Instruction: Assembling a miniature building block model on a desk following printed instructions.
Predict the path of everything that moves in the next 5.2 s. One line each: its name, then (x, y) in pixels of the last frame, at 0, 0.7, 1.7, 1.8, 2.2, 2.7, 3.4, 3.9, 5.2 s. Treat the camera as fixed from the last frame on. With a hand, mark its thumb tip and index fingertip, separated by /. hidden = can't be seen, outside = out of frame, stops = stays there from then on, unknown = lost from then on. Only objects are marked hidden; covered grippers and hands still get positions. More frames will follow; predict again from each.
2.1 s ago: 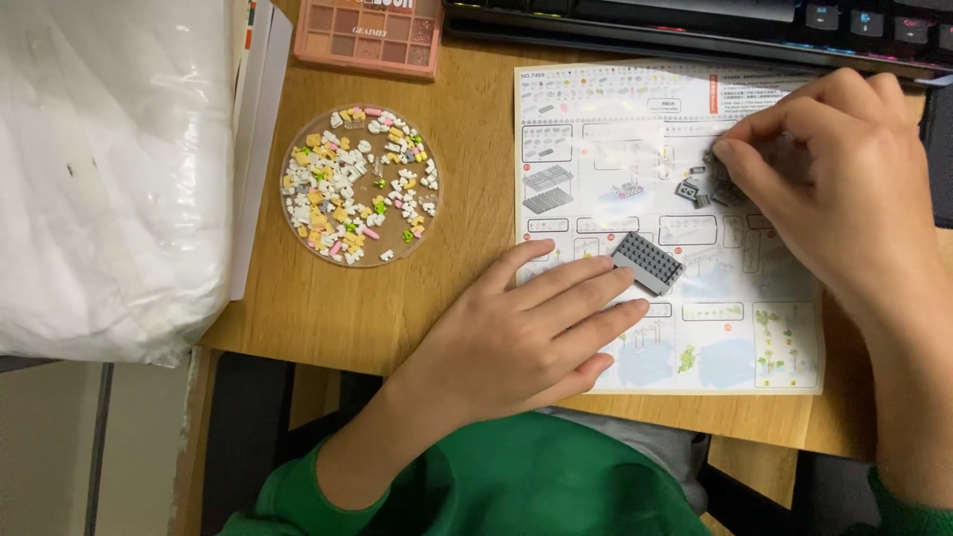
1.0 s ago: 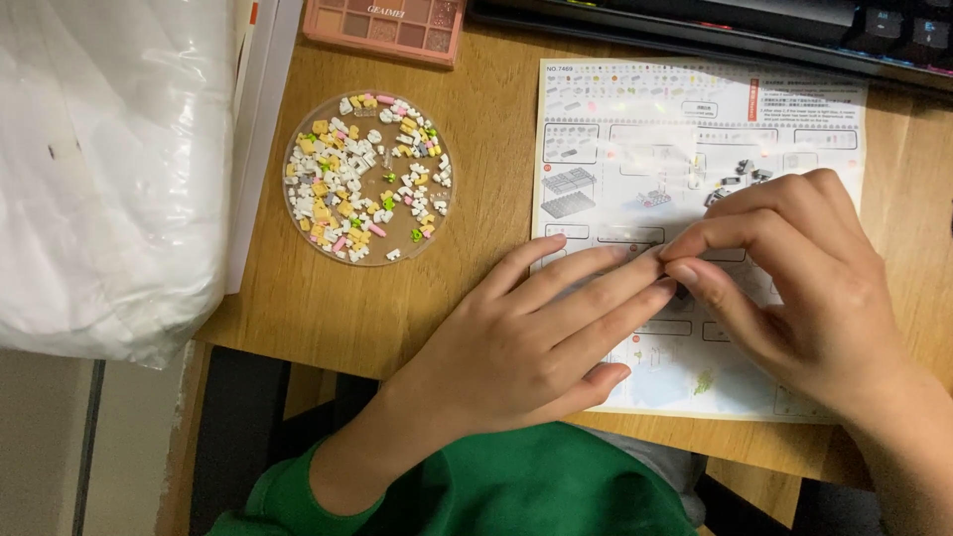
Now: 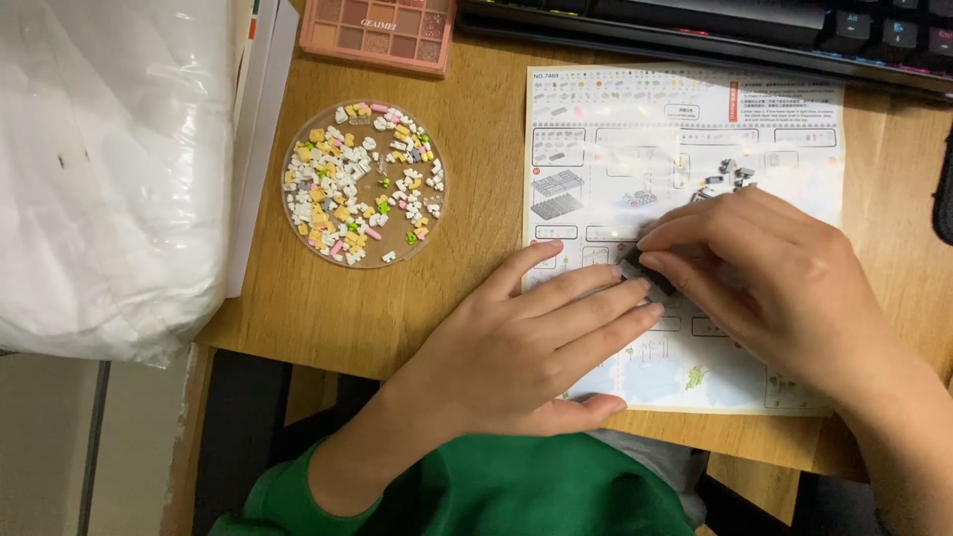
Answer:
gray studded base plate: (649, 271) (650, 285) (632, 269) (630, 266) (620, 257) (629, 271) (640, 296) (647, 299) (636, 292)
small gray brick: hidden (622, 255) (625, 265) (627, 270) (633, 290) (625, 282) (612, 269) stops
left hand: (623, 390)/(649, 309) (620, 382)/(634, 315) (609, 335)/(626, 307) (604, 301)/(624, 292) (597, 289)/(616, 274) (594, 367)/(612, 308) (609, 402)/(626, 333) (609, 402)/(633, 334) (597, 392)/(624, 324)
right hand: (650, 264)/(650, 247) (644, 264)/(637, 241) (648, 263)/(631, 242) (650, 277)/(633, 254) (657, 294)/(644, 274) (648, 261)/(631, 234) (637, 270)/(628, 257) (645, 275)/(638, 265) (658, 310)/(632, 267)

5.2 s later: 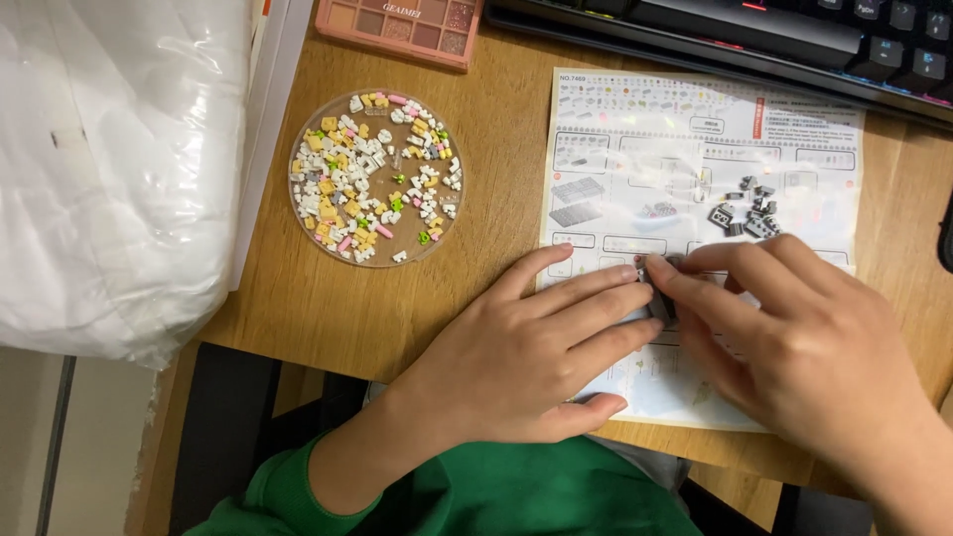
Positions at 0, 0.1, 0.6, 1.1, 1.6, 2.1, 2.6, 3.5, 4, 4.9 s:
small gray brick: hidden hidden hidden hidden (774, 225) (663, 285) stops
left hand: (615, 389)/(649, 322) (619, 389)/(651, 324) (627, 396)/(635, 331) (635, 397)/(645, 335) (637, 393)/(646, 329) (645, 385)/(648, 330) (632, 340)/(638, 298) (630, 337)/(642, 295) stops
right hand: (679, 309)/(657, 264) (679, 306)/(656, 261) (663, 311)/(662, 264) (814, 262)/(805, 227) (789, 226)/(795, 219) (676, 290)/(685, 274) (680, 299)/(688, 281) (674, 295)/(680, 279) (671, 291)/(682, 280) (669, 295)/(672, 280)

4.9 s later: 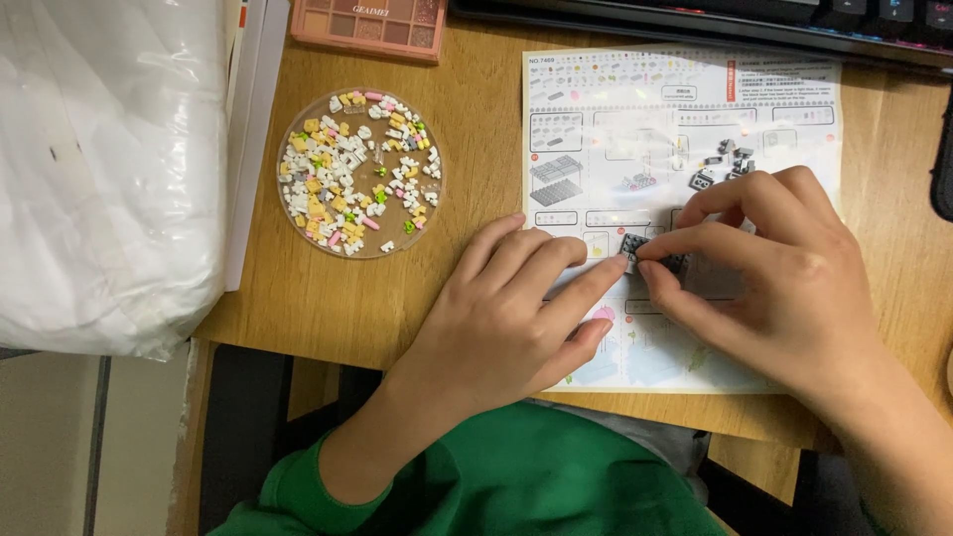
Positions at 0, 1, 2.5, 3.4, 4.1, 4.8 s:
tiny gray brick: hidden hidden hidden hidden (705, 166) (695, 186)
left hand: (605, 310)/(614, 260) (605, 308)/(614, 262) (611, 314)/(617, 268) (608, 316)/(632, 261) (610, 323)/(634, 264) (609, 316)/(628, 304)
right hand: (647, 266)/(648, 250) (654, 239)/(660, 229) (657, 283)/(641, 255) (770, 245)/(765, 202) (718, 162)/(710, 154) (709, 182)/(725, 164)

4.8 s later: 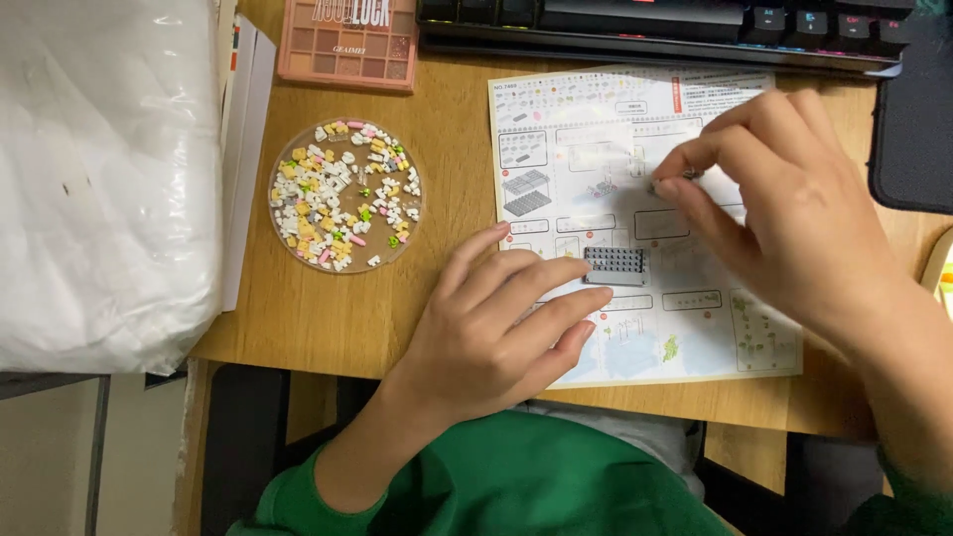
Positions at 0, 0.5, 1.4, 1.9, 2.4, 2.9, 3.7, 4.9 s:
tiny gray brick: (654, 186) (722, 178) stops
small gray brick: hidden hidden hidden hidden hidden (692, 200) (626, 290) (621, 289)
right hand: (667, 182)/(680, 165) (740, 180)/(743, 158) (769, 175)/(756, 158) (767, 164)/(754, 149) (746, 174)/(738, 160) (706, 210)/(704, 199) (641, 293)/(636, 285) (640, 286)/(635, 275)

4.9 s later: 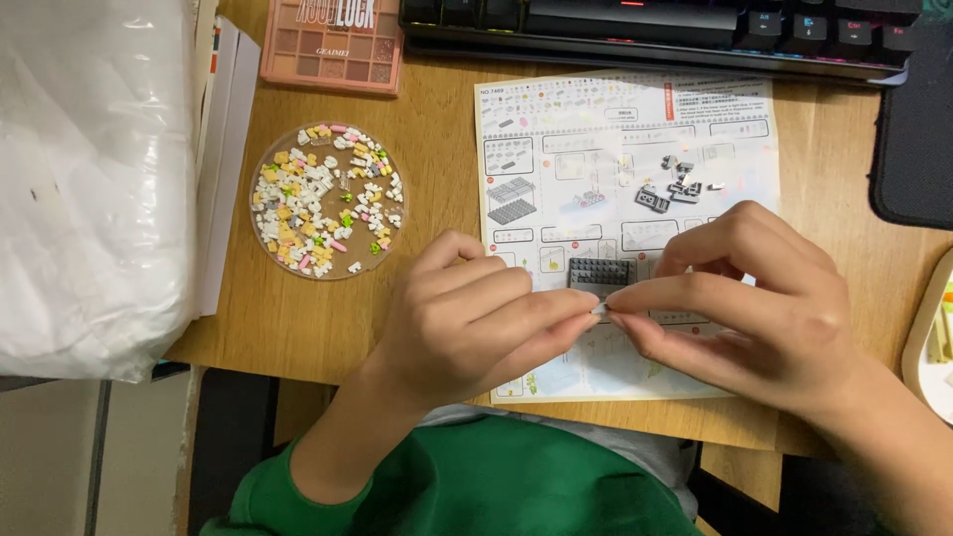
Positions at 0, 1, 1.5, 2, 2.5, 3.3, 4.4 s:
small gray brick: (602, 310) (590, 279) (585, 280) (583, 280) hidden hidden hidden
left hand: (591, 305)/(579, 300) (571, 295)/(573, 256) (572, 290)/(575, 256) (570, 291)/(576, 255) (571, 281)/(565, 271) (566, 310)/(568, 287) (570, 302)/(583, 283)
right hand: (622, 306)/(617, 295) (606, 289)/(606, 272) (601, 290)/(599, 270) (592, 293)/(603, 281) (598, 302)/(596, 281) (747, 184)/(729, 161) (698, 189)/(702, 174)

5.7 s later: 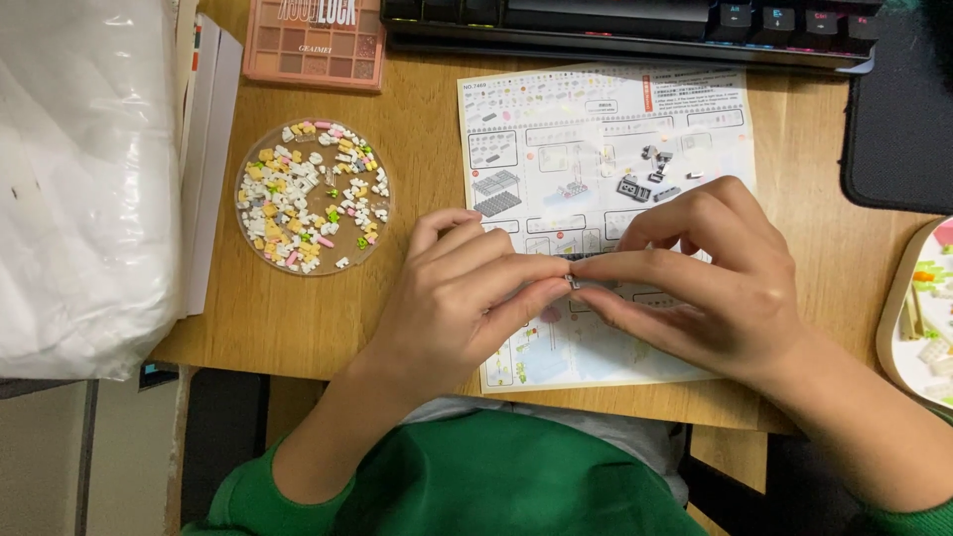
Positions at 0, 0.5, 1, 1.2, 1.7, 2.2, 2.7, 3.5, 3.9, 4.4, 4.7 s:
narrow gray brick: (572, 280) (570, 271) (598, 268) (594, 267) (593, 268) (586, 267) hidden hidden hidden hidden hidden
left hand: (560, 288)/(563, 271) (554, 279)/(569, 259) (568, 291)/(566, 237) (563, 289)/(567, 251) (566, 288)/(565, 252) (566, 288)/(567, 252) (561, 286)/(563, 259) (560, 269)/(569, 272) (570, 280)/(559, 279) (563, 289)/(567, 283) (558, 284)/(561, 283)
right hand: (578, 285)/(584, 259) (577, 277)/(583, 254) (603, 280)/(600, 254) (601, 281)/(592, 254) (601, 289)/(588, 251) (594, 288)/(596, 263) (590, 303)/(595, 277) (633, 280)/(611, 250) (667, 240)/(659, 209) (682, 173)/(675, 159) (680, 190)/(685, 173)

